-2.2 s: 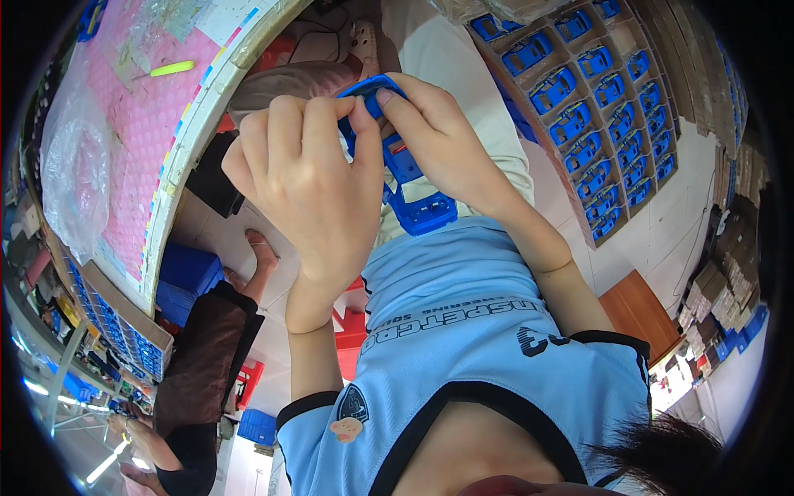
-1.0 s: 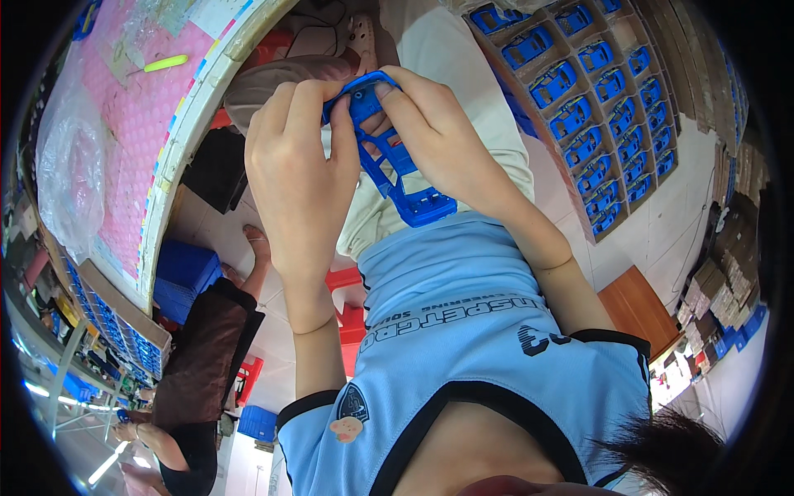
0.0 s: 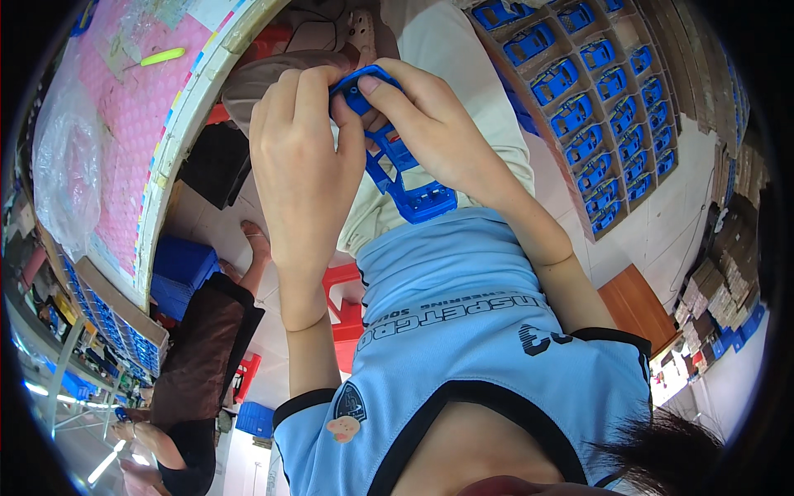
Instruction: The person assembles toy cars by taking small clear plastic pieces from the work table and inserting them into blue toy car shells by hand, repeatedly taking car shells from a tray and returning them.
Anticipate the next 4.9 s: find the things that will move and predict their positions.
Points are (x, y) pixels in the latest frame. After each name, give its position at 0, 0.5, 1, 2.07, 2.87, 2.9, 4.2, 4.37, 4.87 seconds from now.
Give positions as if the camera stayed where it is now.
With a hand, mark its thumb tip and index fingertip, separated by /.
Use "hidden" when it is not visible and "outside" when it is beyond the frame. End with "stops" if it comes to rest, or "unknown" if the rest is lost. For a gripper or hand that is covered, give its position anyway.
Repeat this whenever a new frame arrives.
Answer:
left hand: (337, 99)/(336, 81) (337, 97)/(336, 79) (343, 93)/(336, 75) (334, 98)/(324, 93) (339, 93)/(328, 83) (340, 93)/(329, 83) (349, 93)/(345, 80) stops

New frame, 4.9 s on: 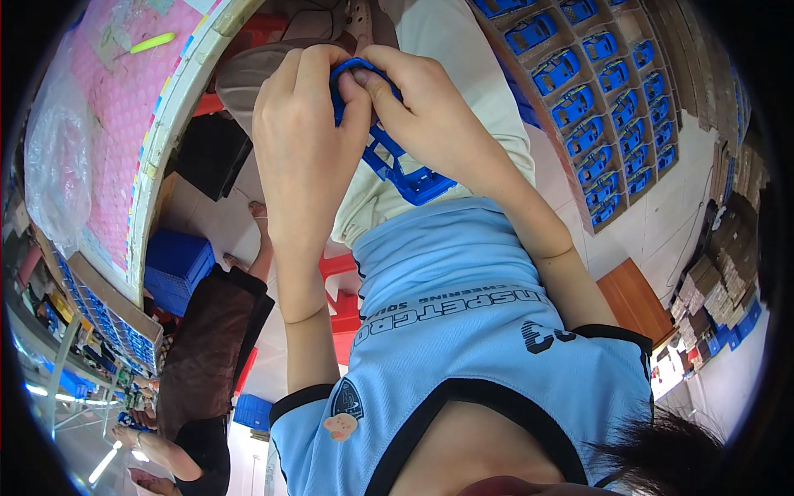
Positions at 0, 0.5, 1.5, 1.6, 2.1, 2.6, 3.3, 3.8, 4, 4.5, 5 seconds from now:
right hand: (362, 77)/(362, 80) (364, 79)/(365, 74) (367, 77)/(368, 73) (369, 78)/(368, 75) (367, 72)/(357, 70) (365, 71)/(362, 69) (372, 69)/(369, 67) (371, 69)/(355, 60) (371, 66)/(358, 60) (365, 70)/(368, 68) (362, 75)/(374, 71)

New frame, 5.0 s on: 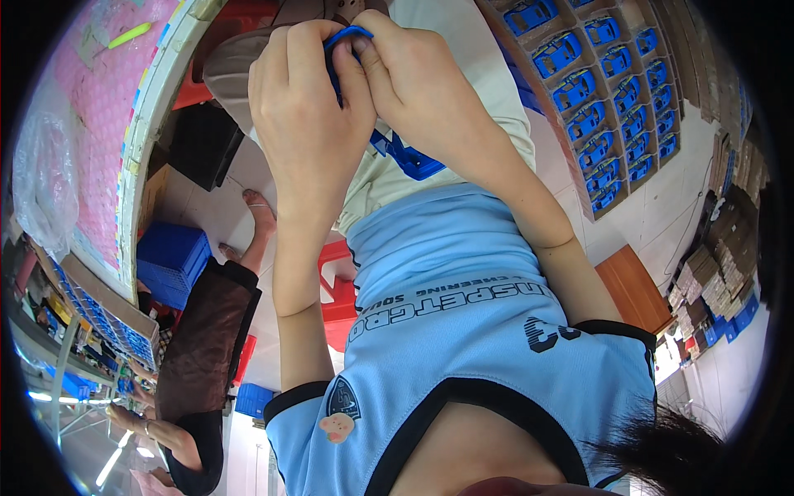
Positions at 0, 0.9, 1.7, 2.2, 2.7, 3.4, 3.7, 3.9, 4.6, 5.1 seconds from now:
blue toy car shell: (382, 122) (391, 123) (393, 141) (396, 138) (425, 202) (621, 33) (664, 25) (643, 16) (635, 11) (635, 11)
blue toy car shell: (648, 40) (648, 40) (648, 40) (648, 40) (648, 40) (648, 40) (648, 40) (648, 40) (651, 41) (619, 23)
left hand: (348, 45)/(338, 37) (337, 46)/(332, 31) (332, 75)/(305, 57) (351, 107)/(315, 94) (393, 179)/(352, 170) (414, 103)/(401, 75) (422, 102)/(419, 76) (427, 103)/(428, 80) (434, 94)/(436, 75) (246, 34)/(236, 20)
right hand: (349, 53)/(363, 50) (374, 143)/(356, 86) (407, 177)/(384, 70) (415, 186)/(389, 84) (429, 216)/(388, 131) (594, 28)/(591, 32) (638, 7)/(651, 26) outside/(634, 14) (658, 51)/(640, 33) (625, 30)/(607, 21)

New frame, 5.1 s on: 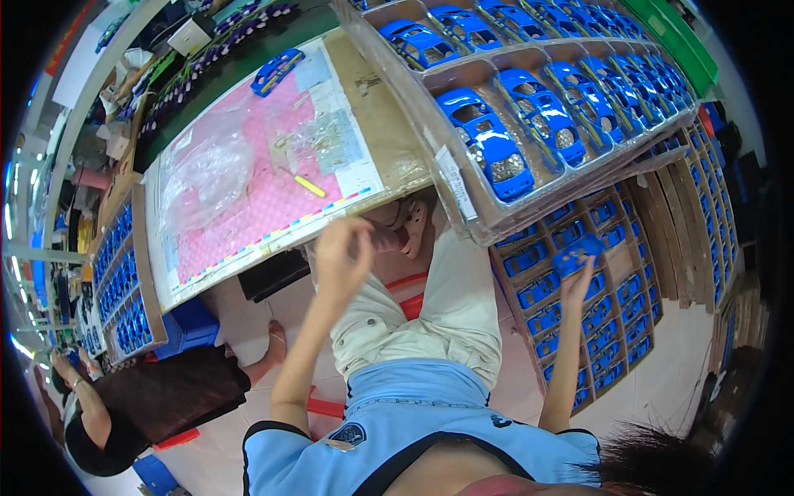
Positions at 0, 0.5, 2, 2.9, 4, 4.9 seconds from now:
blue toy car shell: (577, 255) (400, 317) (414, 285) (414, 286) stops
small clear plastic piece: hidden hidden (404, 264) (413, 247) (406, 255) hidden
left hand: (362, 236)/(362, 227) (287, 158)/(284, 154) (399, 269)/(398, 263) (414, 260)/(412, 253) (399, 263)/(397, 257) (408, 258)/(408, 251)
right hand: (591, 258)/(580, 254) (413, 312)/(405, 292) (455, 292)/(419, 265) (447, 288)/(421, 266) (435, 292)/(412, 273) (428, 259)/(414, 260)

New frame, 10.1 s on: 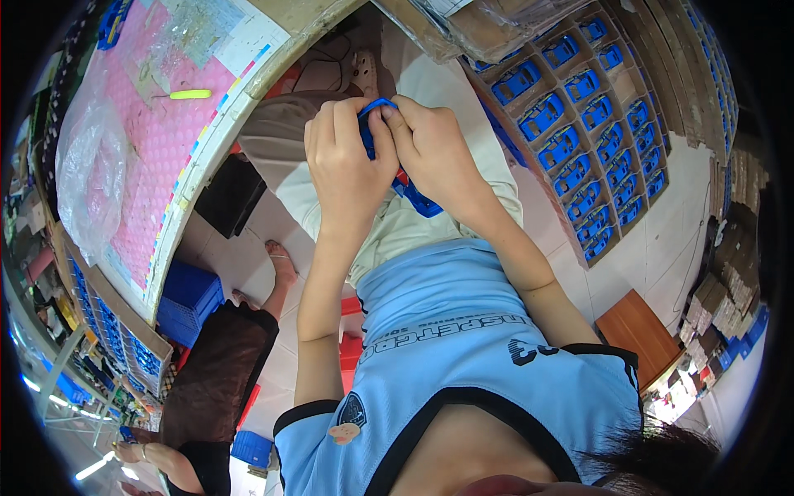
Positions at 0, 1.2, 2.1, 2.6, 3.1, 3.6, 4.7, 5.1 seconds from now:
blue toy car shell: (399, 164) (404, 165) (446, 161) (641, 100) (628, 87) stops
blue toy car shell: (638, 114) (638, 114) (638, 114) (638, 114) (626, 109) (644, 117) (398, 197) (421, 172)
small clear plastic piece: hidden hidden hidden hidden hidden hidden (189, 70) (362, 134)
left hand: (375, 111)/(368, 105) (374, 161)/(364, 152) (421, 183)/(403, 160) (448, 183)/(448, 166) (444, 171)/(445, 154) (414, 148)/(412, 137) (190, 80)/(192, 82) (350, 133)/(346, 143)
right hand: (385, 112)/(390, 121) (396, 188)/(390, 141) (433, 172)/(432, 145) (620, 91)/(634, 108) (623, 91)/(627, 107) (645, 121)/(633, 109) (428, 183)/(359, 156) (475, 147)/(379, 133)

